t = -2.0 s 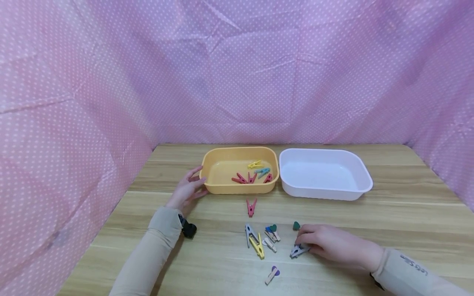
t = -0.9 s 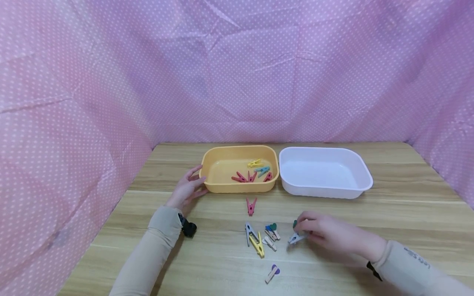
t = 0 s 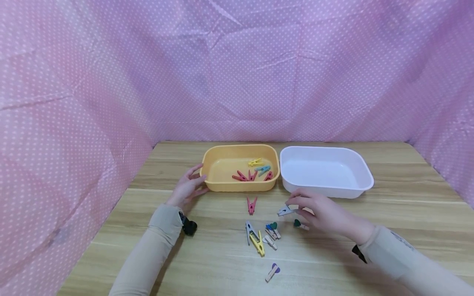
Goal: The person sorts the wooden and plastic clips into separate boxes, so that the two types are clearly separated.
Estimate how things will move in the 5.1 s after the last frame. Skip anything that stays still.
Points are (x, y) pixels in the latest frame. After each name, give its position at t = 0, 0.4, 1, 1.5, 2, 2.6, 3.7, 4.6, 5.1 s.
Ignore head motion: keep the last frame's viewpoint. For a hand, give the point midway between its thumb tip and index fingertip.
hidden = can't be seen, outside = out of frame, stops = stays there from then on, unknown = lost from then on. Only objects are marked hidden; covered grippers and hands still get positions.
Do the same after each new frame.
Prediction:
gray plastic clothespin: (286, 211) (277, 201) (268, 184) (258, 167) (249, 154) (237, 146) (240, 165) stops
right hand: (291, 212) (282, 201) (273, 184) (263, 168) (253, 154) (241, 148) (236, 146) (238, 157) (238, 169)

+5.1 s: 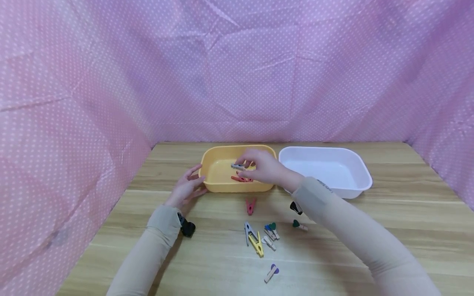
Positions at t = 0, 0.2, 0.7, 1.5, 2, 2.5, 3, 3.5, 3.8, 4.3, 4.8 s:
right hand: (236, 171) (237, 177) (240, 192) (244, 204) (244, 208) (242, 211) (244, 216) (247, 216) stops

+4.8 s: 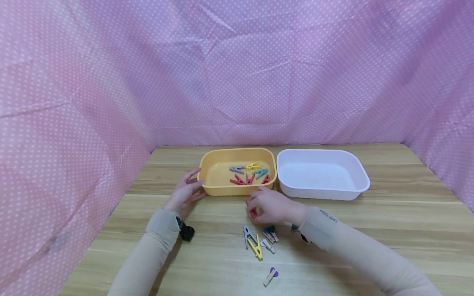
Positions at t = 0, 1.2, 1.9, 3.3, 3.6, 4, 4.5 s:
red plastic clothespin: (253, 211) (252, 199) (253, 186) (248, 155) (247, 154) (242, 157) (244, 173)
right hand: (248, 220) (248, 208) (250, 193) (243, 159) (242, 159) (237, 161) (236, 163)

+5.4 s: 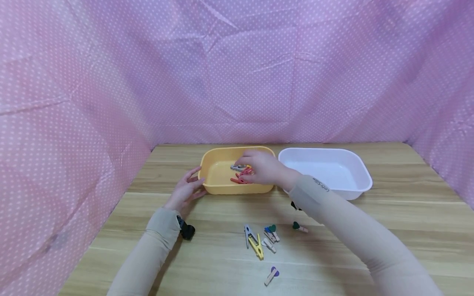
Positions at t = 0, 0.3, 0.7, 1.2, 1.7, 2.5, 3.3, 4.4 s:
gray plastic clothespin: (249, 234) (249, 234) (249, 234) (249, 234) (249, 234) (249, 234) (249, 234) (241, 228)
right hand: (235, 173) (238, 181) (237, 188) (236, 199) (234, 214) (232, 240) (233, 264) (231, 234)

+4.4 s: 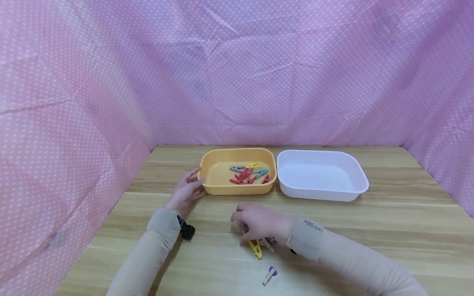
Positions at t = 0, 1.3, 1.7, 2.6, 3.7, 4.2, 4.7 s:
gray plastic clothespin: (245, 229) (254, 214) (260, 213) (262, 187) (258, 158) (257, 157) (255, 177)
right hand: (232, 236) (245, 218) (249, 216) (253, 191) (250, 161) (249, 162) (250, 168)

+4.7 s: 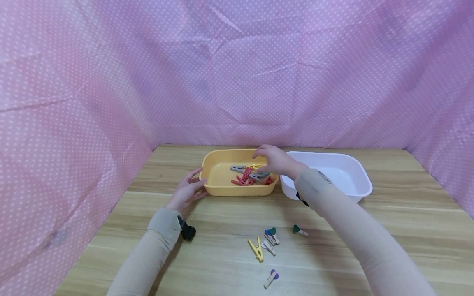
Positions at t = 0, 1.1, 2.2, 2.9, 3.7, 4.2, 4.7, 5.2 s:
right hand: (252, 167) (254, 181) (256, 203) (254, 212) (251, 229) (250, 241) (249, 247) (250, 254)

